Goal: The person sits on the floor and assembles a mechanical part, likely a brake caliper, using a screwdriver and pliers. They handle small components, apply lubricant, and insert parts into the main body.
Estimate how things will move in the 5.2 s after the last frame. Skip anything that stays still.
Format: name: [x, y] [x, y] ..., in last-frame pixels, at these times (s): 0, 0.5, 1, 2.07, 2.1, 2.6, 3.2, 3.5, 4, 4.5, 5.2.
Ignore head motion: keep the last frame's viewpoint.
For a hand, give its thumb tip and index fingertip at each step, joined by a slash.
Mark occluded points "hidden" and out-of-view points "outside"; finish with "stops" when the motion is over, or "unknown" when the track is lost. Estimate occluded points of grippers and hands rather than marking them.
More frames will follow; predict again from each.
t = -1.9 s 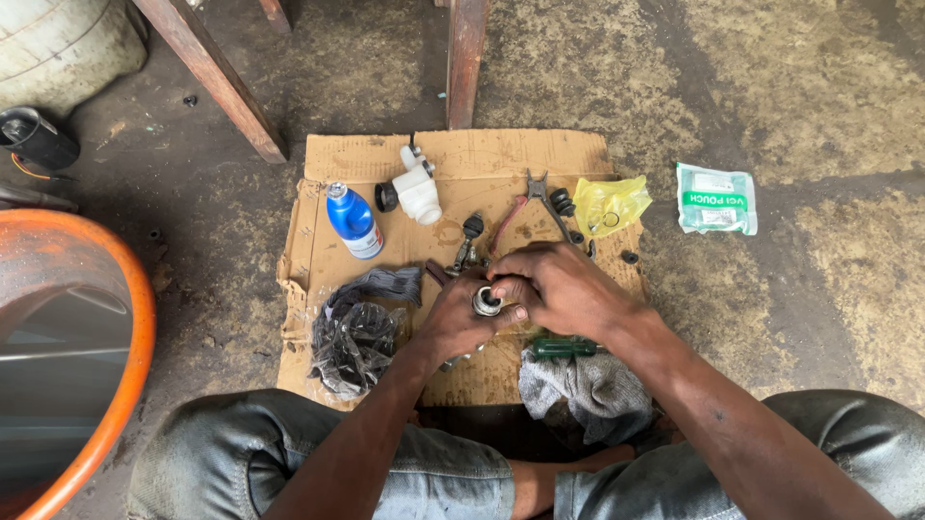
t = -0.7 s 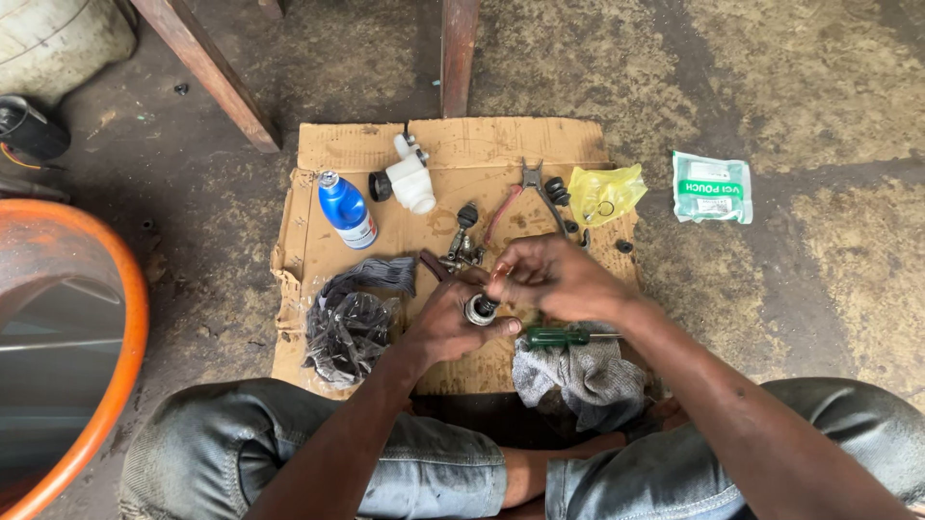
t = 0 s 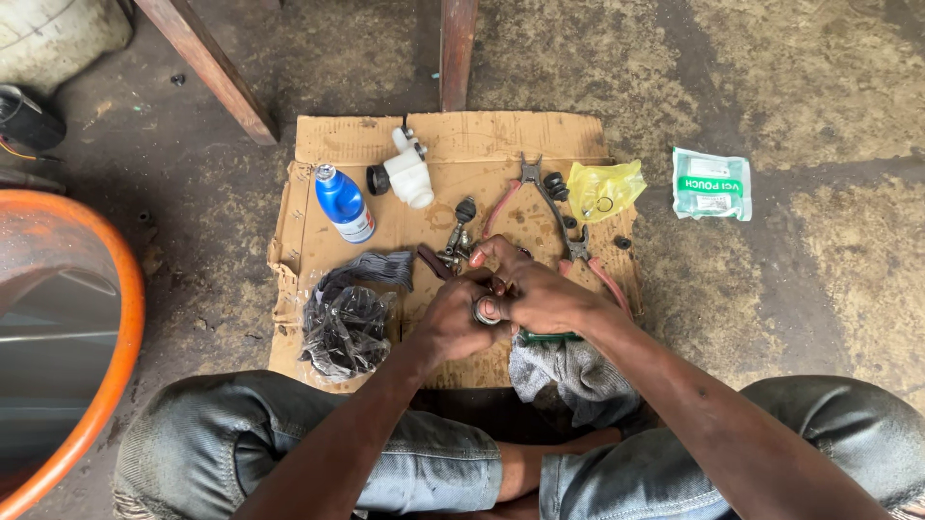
silver metal brake cylinder body: [486, 309] [483, 307] [490, 315] [472, 298] [472, 297] [477, 300] [497, 293] [500, 291] [502, 296] [508, 299] [508, 309]
green-handled screwdriver: [558, 337] [558, 337] [558, 337] [531, 336] [531, 335] [530, 333] [597, 213] [577, 169] [564, 162] [550, 182] [524, 239]
left hand: [508, 334]/[505, 317] [512, 330]/[512, 313] [507, 323]/[508, 317] [500, 312]/[490, 307] [501, 311]/[490, 308] [508, 305]/[497, 294] [534, 306]/[509, 302] [534, 304]/[510, 301] [531, 307]/[514, 304] [535, 311]/[518, 307] [544, 320]/[523, 302]
right hand: [482, 310]/[474, 265] [500, 309]/[479, 251] [503, 302]/[497, 257] [559, 351]/[541, 351] [553, 353]/[539, 349] [533, 355]/[523, 323] [613, 171]/[597, 218] [635, 87]/[609, 155] [642, 90]/[598, 155] [621, 108]/[599, 171] [546, 173]/[539, 222]

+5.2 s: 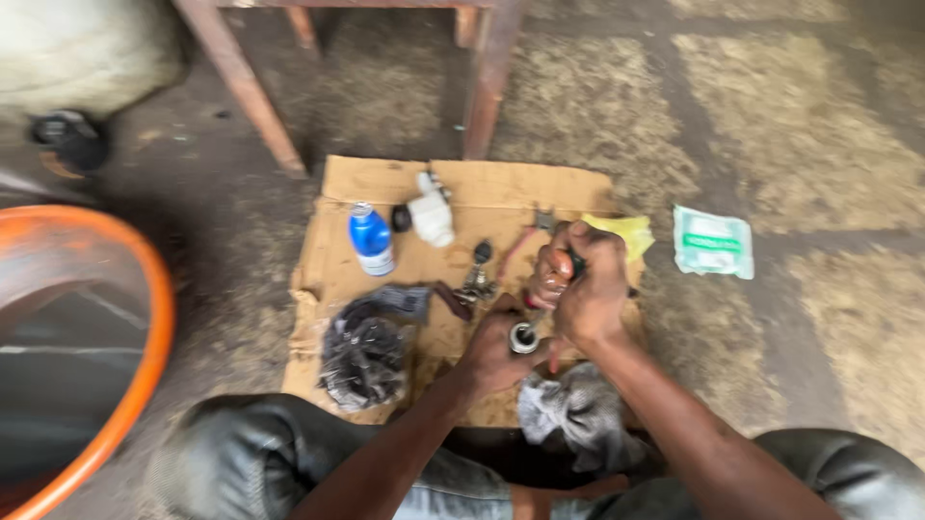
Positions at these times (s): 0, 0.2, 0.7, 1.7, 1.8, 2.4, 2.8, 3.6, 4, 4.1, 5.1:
silver metal brake cylinder body: [523, 338] [523, 327] [523, 333] [514, 323] [513, 323] [515, 323] [518, 319] [562, 307] [488, 291] [489, 292] [487, 300]
green-handled screwdriver: [568, 272] [567, 259] [582, 253] [597, 371] [583, 350] stops
small black rubber seal: [630, 281] [630, 281] [630, 281] [630, 281] [630, 281] [630, 281] [630, 281] [630, 281] [635, 260] [637, 269] [536, 293]
left hand: [558, 350]/[538, 333] [550, 345]/[546, 329] [550, 343]/[532, 341] [547, 342]/[525, 334] [544, 344]/[524, 337] [544, 339]/[525, 334] [543, 339]/[527, 327] [498, 270]/[512, 286] [443, 252]/[489, 265] [442, 251]/[490, 261] [456, 261]/[491, 274]
right hand: [574, 215]/[565, 257] [587, 214]/[578, 256] [597, 210]/[584, 251] [577, 395]/[547, 390] [577, 387]/[559, 389] [559, 395]/[547, 377] [562, 404]/[576, 374] [579, 256]/[537, 279] [613, 279]/[625, 265] [619, 283]/[632, 270] [548, 289]/[540, 282]

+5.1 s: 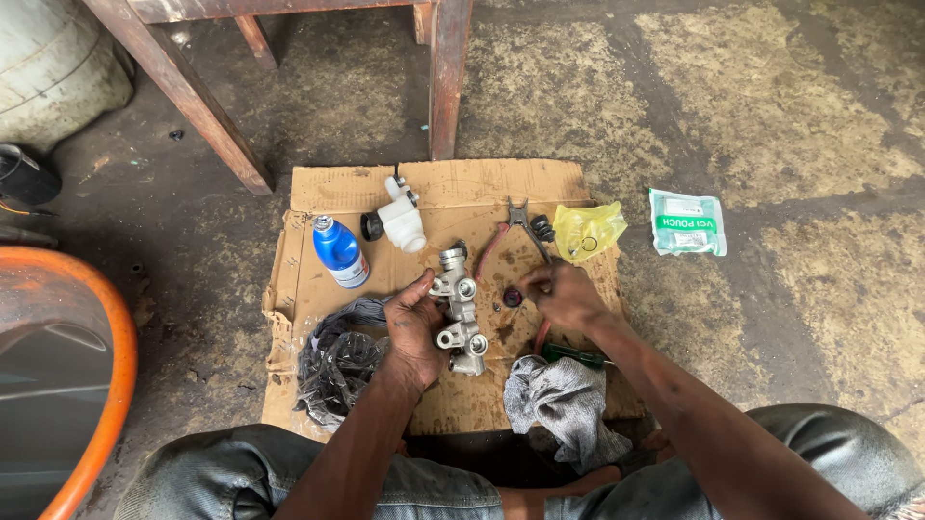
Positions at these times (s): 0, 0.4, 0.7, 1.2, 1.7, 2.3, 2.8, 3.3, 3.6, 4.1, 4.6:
silver metal brake cylinder body: [461, 309] [460, 309] [459, 309] [459, 310] [457, 306] [456, 308] [458, 306] [461, 309] [463, 313] [478, 326] [484, 333]
small black rubber seal: [513, 296] [512, 297] [512, 297] [513, 296] [510, 297] [510, 299] [513, 298] [522, 289] [525, 286] [484, 298] [496, 310]
left hand: [426, 272]/[463, 282] [425, 270]/[455, 279] [425, 271]/[455, 279] [426, 272]/[454, 281] [421, 268]/[454, 277] [421, 269]/[454, 275] [421, 268]/[457, 277] [427, 269]/[456, 280] [428, 272]/[457, 284] [448, 275]/[492, 297] [467, 281]/[499, 304]
right hand: [525, 292]/[517, 285] [542, 327]/[533, 302] [540, 312]/[518, 289] [527, 311]/[542, 309] [528, 310]/[527, 289] [527, 308]/[532, 292] [528, 302]/[540, 320] [525, 286]/[529, 282] [518, 286]/[518, 291] [504, 301]/[499, 290] [513, 318]/[507, 307]

